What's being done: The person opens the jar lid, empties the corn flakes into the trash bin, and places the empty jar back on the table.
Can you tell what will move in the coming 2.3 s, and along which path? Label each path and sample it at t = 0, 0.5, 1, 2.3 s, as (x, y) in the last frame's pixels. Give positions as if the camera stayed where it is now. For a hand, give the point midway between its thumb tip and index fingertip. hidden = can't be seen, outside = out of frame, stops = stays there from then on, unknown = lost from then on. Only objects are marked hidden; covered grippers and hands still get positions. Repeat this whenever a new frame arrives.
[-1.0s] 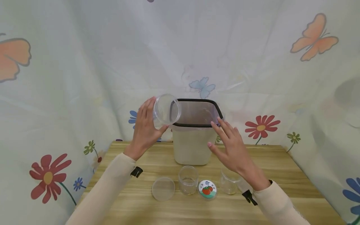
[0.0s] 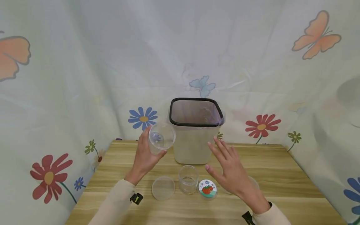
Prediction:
clear plastic jar: (161, 137) (162, 147) (163, 153) (163, 160)
left hand: (163, 138) (163, 147) (165, 153) (163, 159)
right hand: (209, 153) (206, 162) (204, 166) (201, 171)

